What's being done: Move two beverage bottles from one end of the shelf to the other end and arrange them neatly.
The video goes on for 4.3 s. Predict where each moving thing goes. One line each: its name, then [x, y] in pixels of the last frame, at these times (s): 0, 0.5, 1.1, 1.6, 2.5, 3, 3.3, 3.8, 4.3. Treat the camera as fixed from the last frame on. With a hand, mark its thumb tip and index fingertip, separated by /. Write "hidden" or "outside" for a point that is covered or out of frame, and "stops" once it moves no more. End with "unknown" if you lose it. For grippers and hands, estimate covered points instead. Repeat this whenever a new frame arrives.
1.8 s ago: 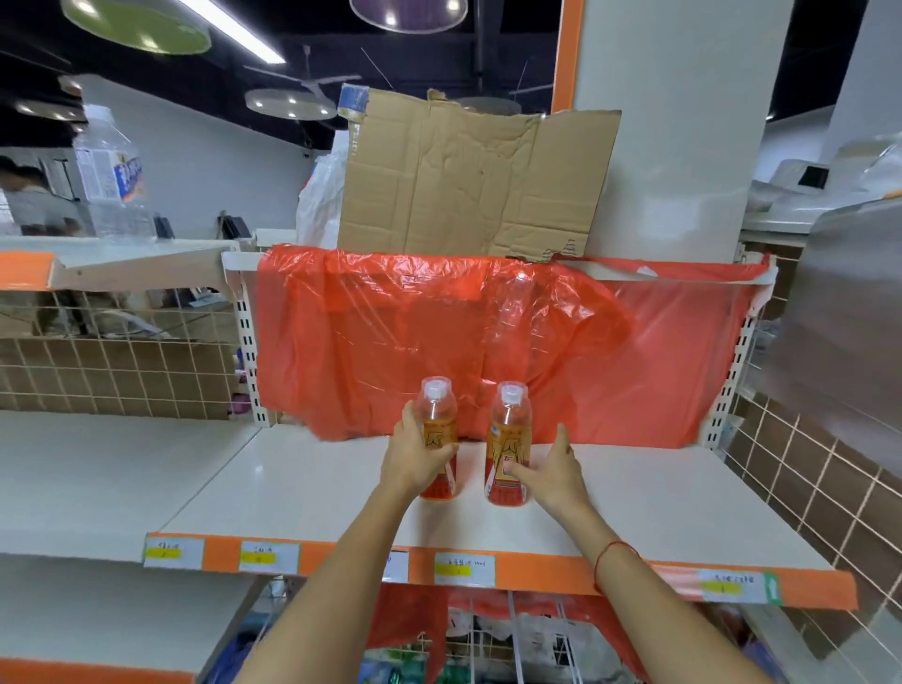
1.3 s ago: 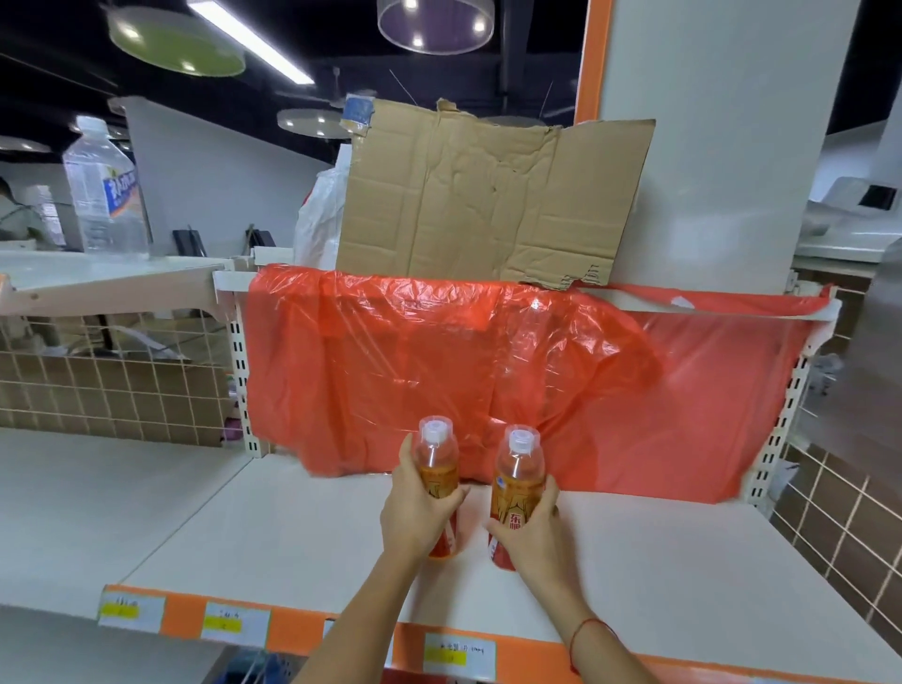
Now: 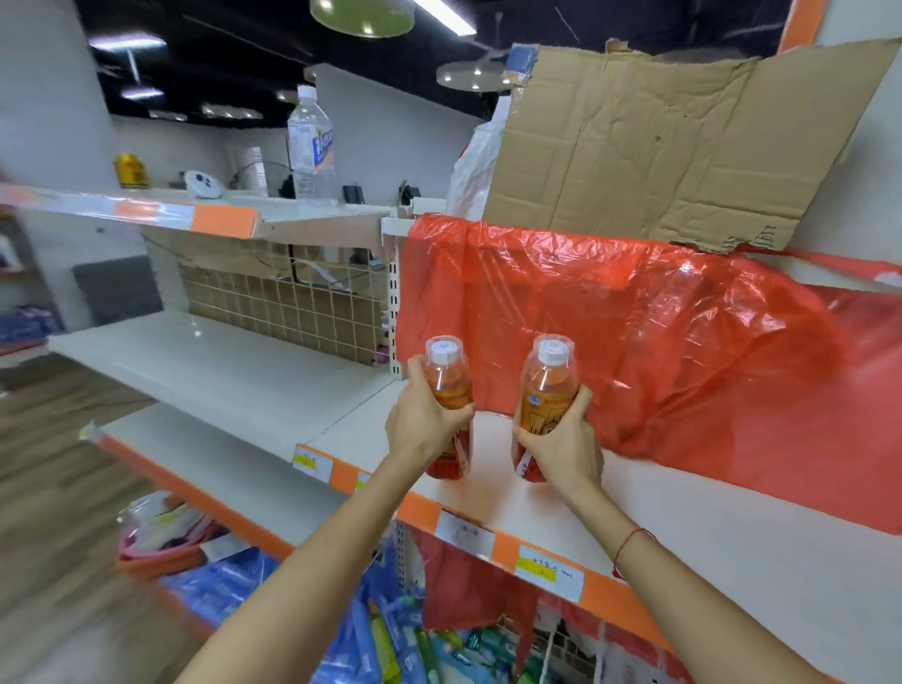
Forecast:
orange drink bottle with white cap: [448, 408] outside hidden hidden hidden hidden hidden hidden hidden
orange drink bottle with white cap: [545, 408] [215, 469] hidden hidden hidden hidden hidden hidden hidden
left hand: [478, 399]/[431, 362] [57, 536]/outside unknown
right hand: [513, 425]/[573, 386] [170, 520]/[243, 428] unknown

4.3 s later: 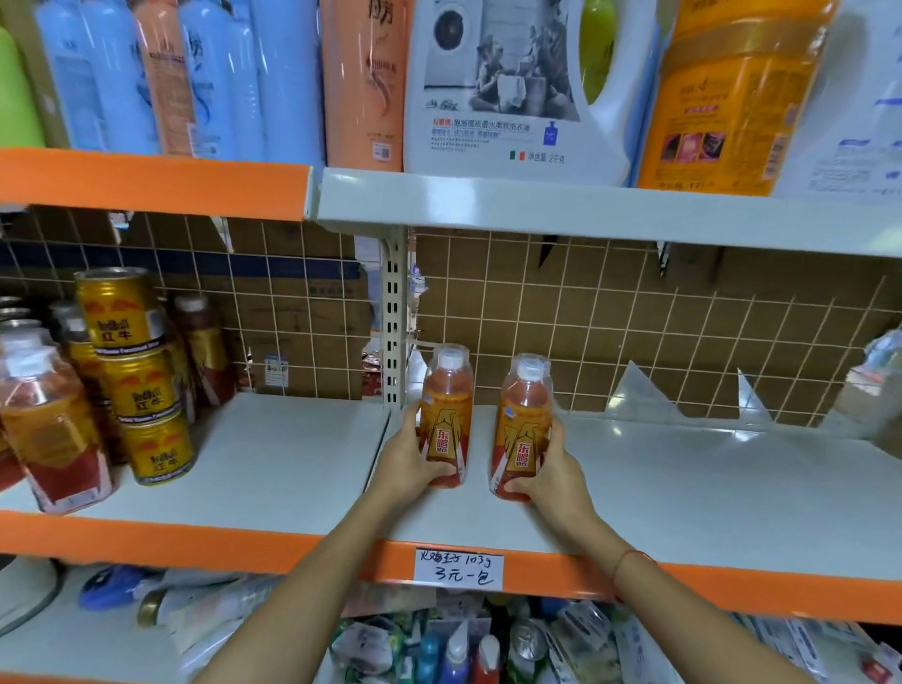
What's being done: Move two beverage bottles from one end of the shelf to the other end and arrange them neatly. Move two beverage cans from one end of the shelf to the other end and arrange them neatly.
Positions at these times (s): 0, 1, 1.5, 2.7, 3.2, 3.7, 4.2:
orange drink bottle with white cap: [447, 416] [443, 376] [443, 370] stops
orange drink bottle with white cap: [523, 427] [487, 378] [485, 372] [483, 371] [483, 381] stops
left hand: [458, 467]/[428, 399] [452, 416]/[428, 362] [452, 408]/[427, 358] [451, 404]/[424, 358] [437, 401]/[409, 364] [267, 433]/[226, 391] outside
right hand: [502, 484]/[539, 414] [477, 423]/[498, 376] [477, 417]/[495, 374] [476, 410]/[503, 372] [471, 408]/[483, 386] [357, 433]/[389, 380] [59, 470]/[153, 401]

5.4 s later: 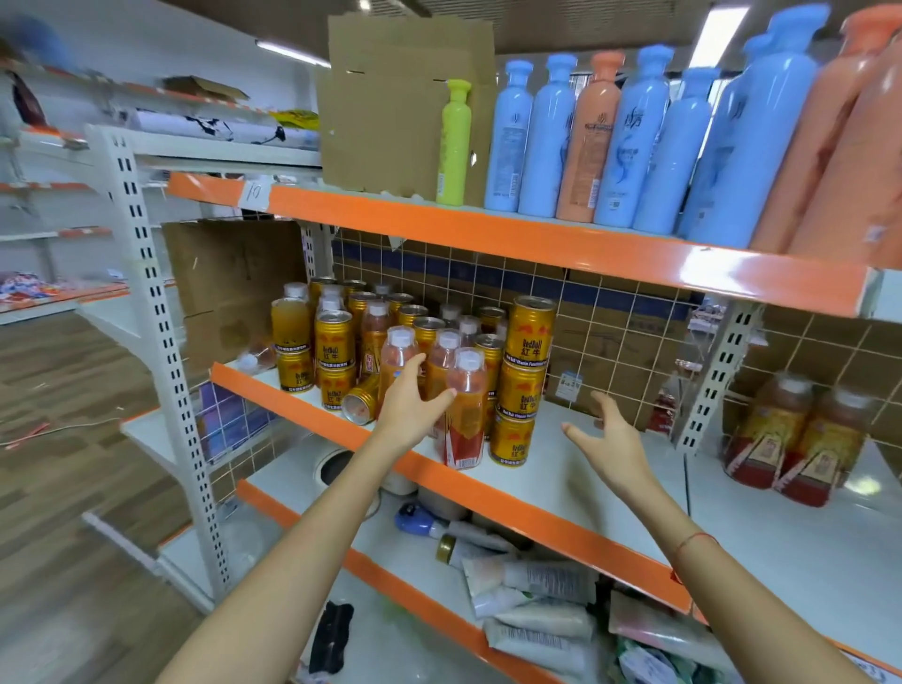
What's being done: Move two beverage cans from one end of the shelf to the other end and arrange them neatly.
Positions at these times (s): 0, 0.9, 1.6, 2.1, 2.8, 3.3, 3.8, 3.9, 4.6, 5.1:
orange drink bottle with white cap: [399, 369] [401, 384] [403, 386] [406, 387] [404, 390] [509, 431] [729, 488] [748, 495] [759, 494] [769, 471]
orange drink bottle with white cap: [465, 409] [466, 412] [466, 411] [473, 408] [494, 415] [640, 459] [860, 534] [866, 539] [859, 533] [838, 494]
left hand: [454, 385]/[422, 348] [417, 358]/[390, 333] [409, 363]/[401, 332] [423, 401]/[391, 360] [422, 403]/[391, 357] [536, 455]/[502, 393] [778, 523]/[723, 450] [795, 531]/[745, 458] [783, 557]/[741, 465] [781, 529]/[753, 452]
right hand: [561, 421]/[593, 389] [446, 357]/[470, 340] [449, 367]/[474, 325] [432, 419]/[495, 397] [456, 420]/[512, 399] [612, 471]/[672, 450] [838, 547]/outside [844, 551]/outside [840, 596]/outside [820, 552]/[877, 495]

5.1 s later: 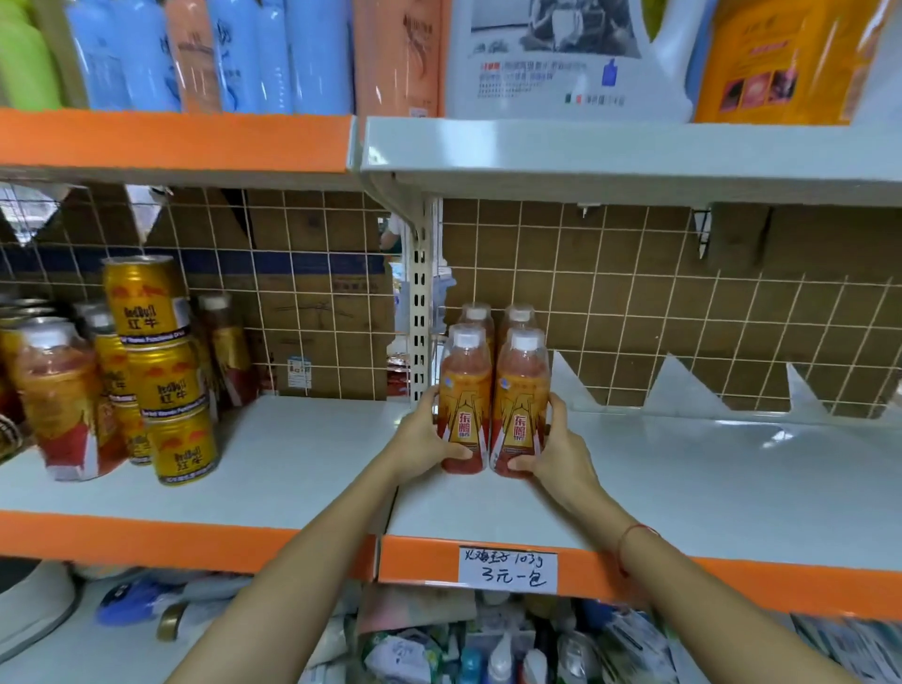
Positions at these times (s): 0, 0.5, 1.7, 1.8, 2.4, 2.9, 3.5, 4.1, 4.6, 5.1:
orange drink bottle with white cap: [464, 399] [472, 387] stops
orange drink bottle with white cap: [520, 403] [521, 388] stops
left hand: [474, 452]/[448, 385] [480, 437]/[460, 382] [482, 415]/[457, 370] [479, 407]/[456, 371] [389, 397]/[362, 360] [197, 461]/[166, 432] outside outside outside outside
right hand: [507, 462]/[539, 393] [510, 441]/[538, 383] [512, 431]/[540, 382] [516, 426]/[546, 385] [481, 407]/[507, 363] [356, 432]/[390, 370] [105, 441]/[169, 375] outside/[3, 393] [13, 427]/[91, 374] outside/[73, 375]

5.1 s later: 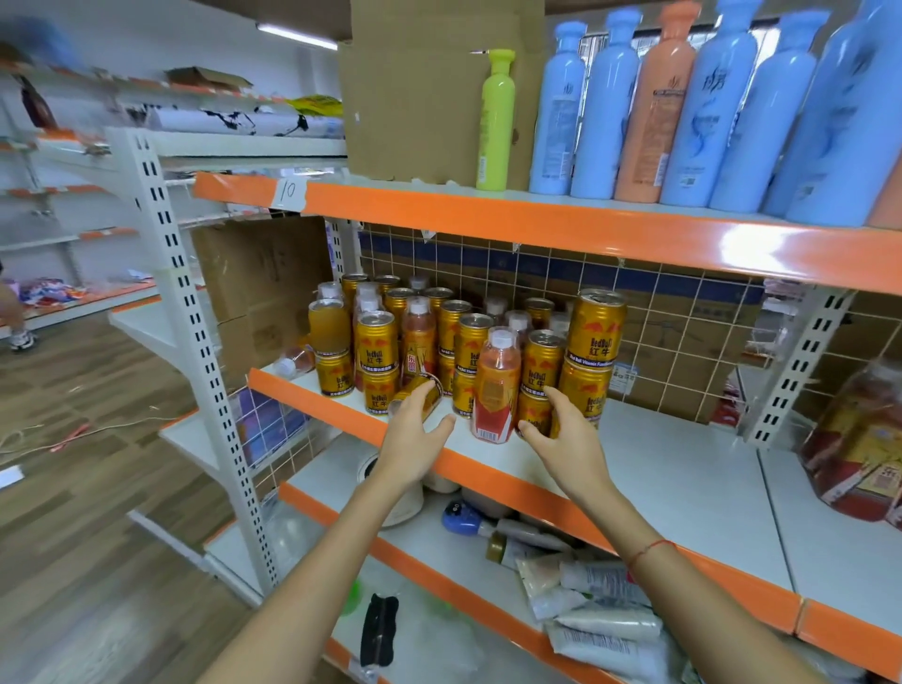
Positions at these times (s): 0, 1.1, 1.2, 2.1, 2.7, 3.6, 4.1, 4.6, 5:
gold Red Bull can: [595, 329] [594, 326] [596, 326] [552, 325] [538, 377] [679, 477] outside outside outside
gold Red Bull can: [582, 388] [582, 388] [582, 388] [584, 384] [621, 391] [857, 560] outside outside outside
left hand: [451, 410]/[431, 375] [614, 342]/[575, 292] [620, 346]/[577, 290] [573, 342]/[537, 287] [560, 396]/[530, 338] [708, 513]/[682, 427] outside outside outside
right hand: [519, 417]/[545, 382] [647, 431]/[673, 420] [636, 426]/[664, 409] [563, 396]/[603, 351] [597, 405]/[642, 352] [802, 565]/[900, 508] outside outside outside

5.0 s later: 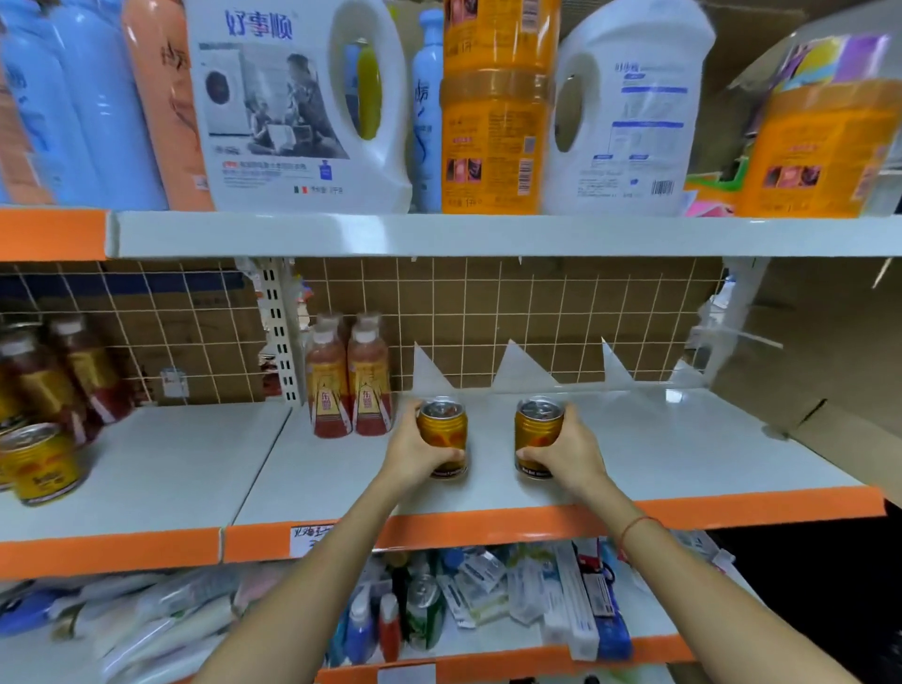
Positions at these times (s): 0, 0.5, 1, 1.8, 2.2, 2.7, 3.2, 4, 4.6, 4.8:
gold Red Bull can: [443, 436] [486, 435] [499, 430] [489, 401] [486, 392] [485, 381] [486, 379] [486, 379] stops
gold Red Bull can: [538, 436] [551, 430] [552, 426] [530, 401] [523, 394] [520, 381] stops
left hand: [465, 455]/[434, 406] [506, 447]/[474, 406] [518, 461]/[487, 402] [503, 423]/[477, 388] [499, 415]/[477, 382] [499, 401]/[476, 371] [497, 399]/[473, 368] [498, 399]/[475, 368] [505, 393]/[478, 367] [500, 390]/[477, 367]
right hand: [515, 454]/[547, 412] [533, 446]/[554, 407] [542, 460]/[557, 407] [513, 419]/[540, 387] [511, 415]/[532, 382] [508, 400]/[531, 370] [508, 399]/[525, 368] [507, 399]/[524, 368] [514, 396]/[536, 364] [522, 396]/[534, 371]

